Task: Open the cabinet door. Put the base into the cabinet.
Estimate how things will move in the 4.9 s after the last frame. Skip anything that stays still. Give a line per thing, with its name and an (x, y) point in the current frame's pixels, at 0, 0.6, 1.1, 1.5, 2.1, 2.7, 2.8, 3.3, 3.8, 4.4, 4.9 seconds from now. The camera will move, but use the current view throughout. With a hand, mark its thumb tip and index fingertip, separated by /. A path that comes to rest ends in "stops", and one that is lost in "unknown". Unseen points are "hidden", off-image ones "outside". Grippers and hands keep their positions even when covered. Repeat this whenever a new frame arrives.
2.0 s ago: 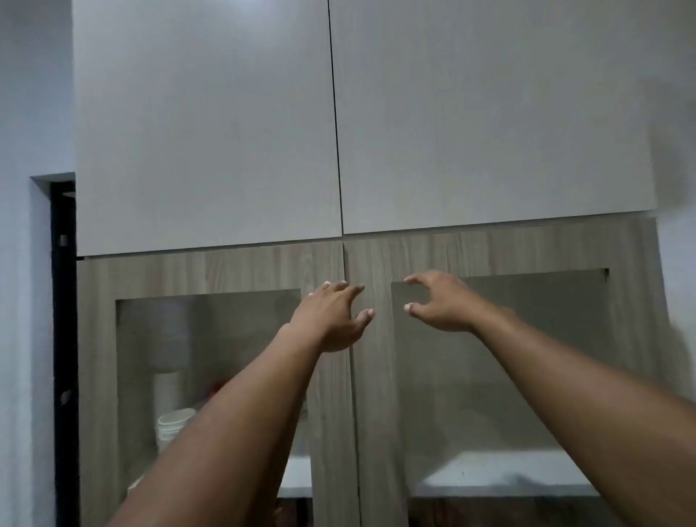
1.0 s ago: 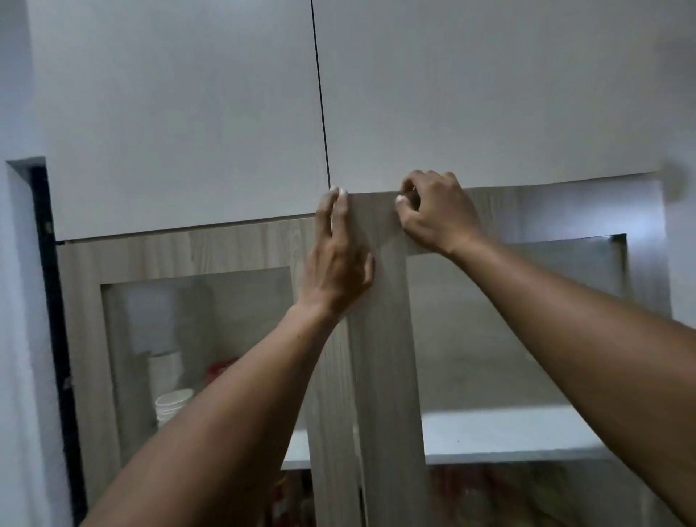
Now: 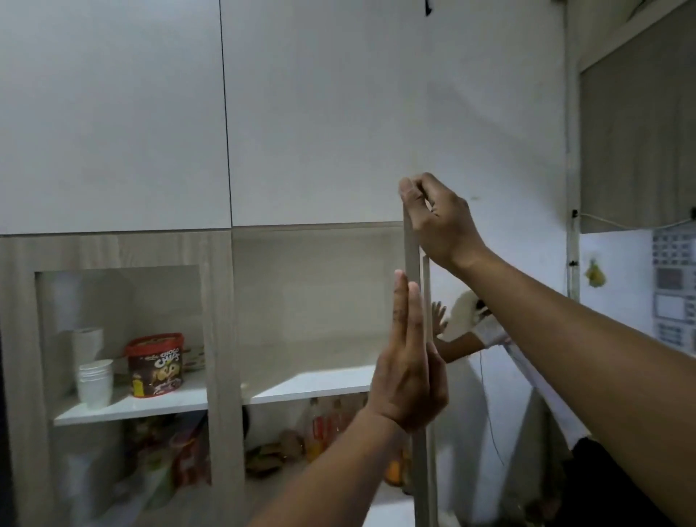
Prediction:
wood-framed glass cabinet door: (422, 369) (557, 369) (548, 343) (543, 351) (531, 377) stops
left hand: (426, 339)/(409, 282) (683, 424)/(675, 361) (659, 412)/(675, 363) (651, 409)/(671, 365) (361, 386)/(363, 348) (26, 439)/(26, 403) outside outside outside outside outside
right hand: (403, 181)/(408, 207) (681, 265)/outside (676, 276)/outside (673, 276)/outside (402, 340)/(395, 303) (83, 399)/(79, 363) (51, 418)/(48, 385) outside outside outside outside

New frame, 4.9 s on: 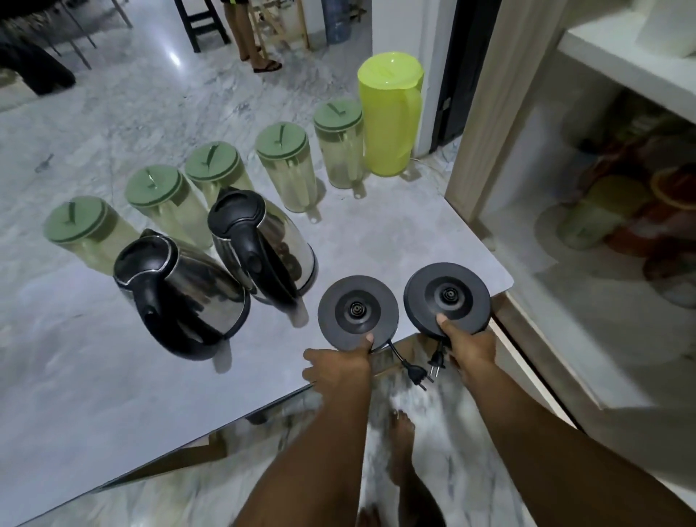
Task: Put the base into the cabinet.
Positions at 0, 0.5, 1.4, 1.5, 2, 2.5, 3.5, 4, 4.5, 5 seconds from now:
round black kettle base: (358, 313) (344, 324) (469, 353) (530, 369) outside hidden hidden hidden hidden hidden
round black kettle base: (447, 300) (432, 307) (622, 380) outside outside hidden hidden hidden hidden hidden
left hand: (374, 336)/(319, 355) (349, 354)/(338, 368) (452, 386)/(452, 377) (512, 404)/(504, 386) outside unknown
right hand: (434, 314)/(468, 327) (424, 326)/(437, 332) (636, 424)/(627, 406) outside outside unknown

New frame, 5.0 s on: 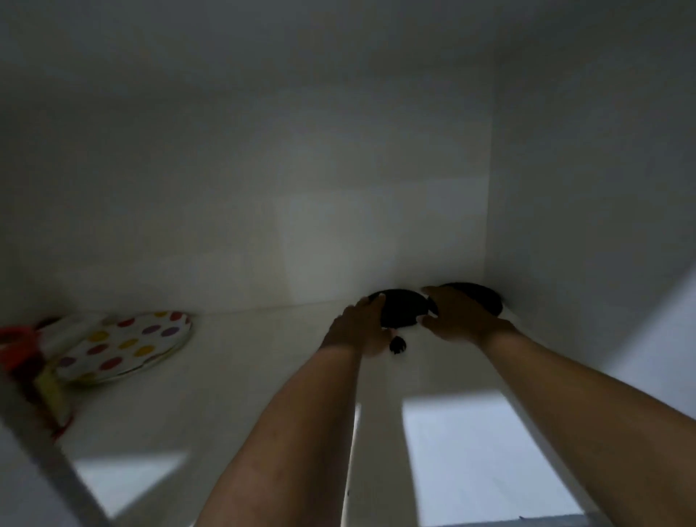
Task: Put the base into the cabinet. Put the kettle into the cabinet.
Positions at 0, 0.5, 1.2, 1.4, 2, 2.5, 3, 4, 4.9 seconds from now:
steel kettle with silver-rimmed lid: hidden hidden hidden hidden hidden hidden hidden (406, 234) (389, 263)
steel kettle with black lid: hidden hidden hidden hidden hidden hidden outside (515, 227) (460, 255)
left hand: (392, 329)/(377, 293) (247, 461)/(236, 421) unknown
right hand: (417, 316)/(426, 287) (279, 435)/(277, 391) unknown

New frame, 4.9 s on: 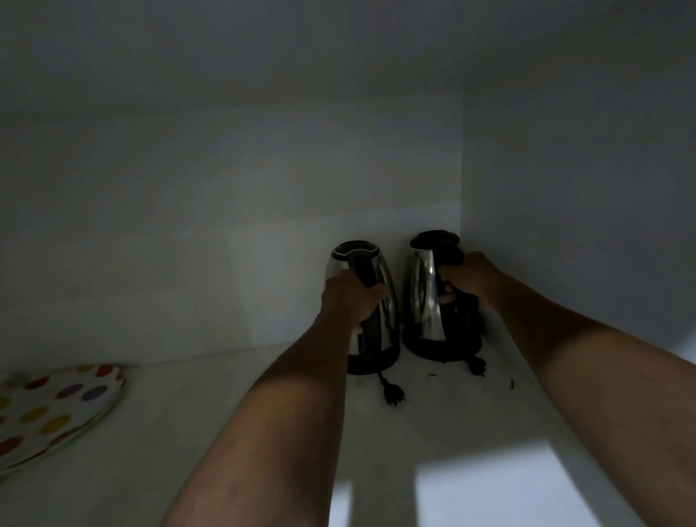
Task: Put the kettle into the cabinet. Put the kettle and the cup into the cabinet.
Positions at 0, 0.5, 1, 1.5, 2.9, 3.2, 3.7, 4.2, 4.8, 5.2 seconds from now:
left hand: (385, 289)/(366, 293) (386, 288)/(369, 293) (393, 291)/(364, 290) (359, 344)/(334, 314) unknown
right hand: (442, 276)/(447, 284) (440, 272)/(458, 270) (441, 273)/(487, 257) (421, 315)/(430, 328) unknown

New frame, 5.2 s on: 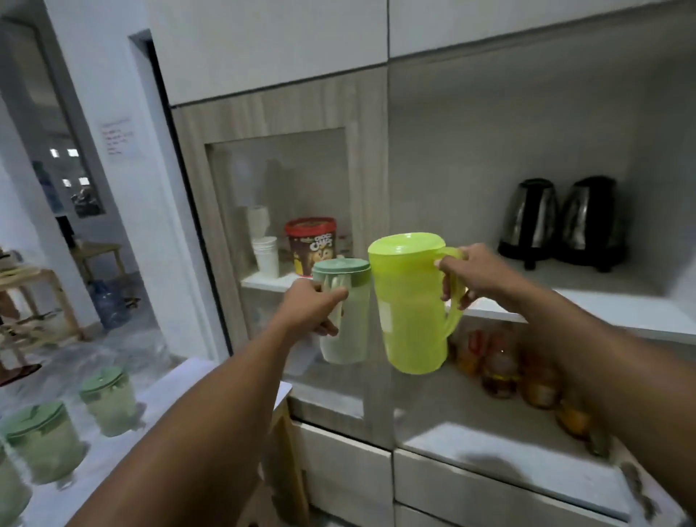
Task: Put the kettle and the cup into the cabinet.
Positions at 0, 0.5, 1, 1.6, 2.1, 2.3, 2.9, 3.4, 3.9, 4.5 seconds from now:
lime yellow plastic pitcher: (412, 302) (555, 226) (498, 213) (486, 209) stops
clear jug with green lid: (344, 310) (487, 235) (458, 213) (450, 217) (454, 207) stops
clear jug with green lid: (111, 401) (111, 401) (111, 401) (111, 401) (111, 401) (111, 401) (111, 401) (111, 401) (114, 395) (151, 337)
clear jug with green lid: (45, 441) (45, 441) (45, 441) (45, 441) (45, 441) (45, 441) (45, 441) (45, 441) (48, 428) (87, 372)
left hand: (342, 295)/(335, 306) (491, 231)/(482, 237) (460, 212)/(451, 218) (464, 213)/(447, 224) (462, 220)/(447, 215) (418, 241)/(415, 248) (106, 354)/(109, 362) (52, 420)/(44, 429) (64, 427)/(60, 438) (82, 381)/(85, 385)
right hand: (439, 265)/(440, 277) (582, 198)/(577, 209) (506, 196)/(510, 203) (480, 203)/(497, 203) (478, 211)/(481, 206) (444, 222)/(443, 221) (143, 324)/(138, 329) (111, 381)/(111, 378) (112, 396)/(117, 400) (152, 339)/(149, 341)

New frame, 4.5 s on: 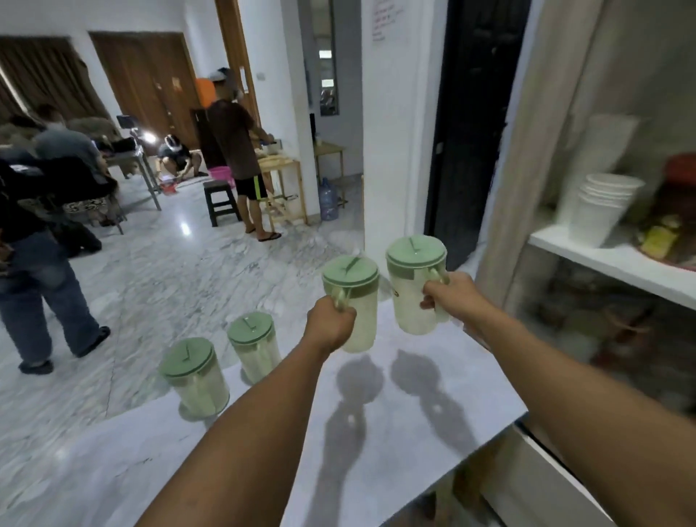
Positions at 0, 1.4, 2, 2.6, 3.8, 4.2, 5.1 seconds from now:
clear jug with green lid: (418, 284) outside outside outside hidden hidden hidden
clear jug with green lid: (352, 302) outside outside outside hidden hidden hidden
clear jug with green lid: (256, 347) (256, 347) (256, 347) (256, 347) (256, 347) (256, 347) (273, 335)
clear jug with green lid: (195, 377) (195, 377) (195, 377) (195, 377) (195, 377) (195, 377) (203, 364)
left hand: (351, 315)/(350, 316) outside outside outside (263, 348)/(265, 359) (195, 387)/(172, 393) (220, 371)/(209, 372)
right hand: (427, 292)/(421, 292) outside outside outside (361, 311)/(369, 312) (242, 348)/(271, 339) (269, 335)/(280, 336)

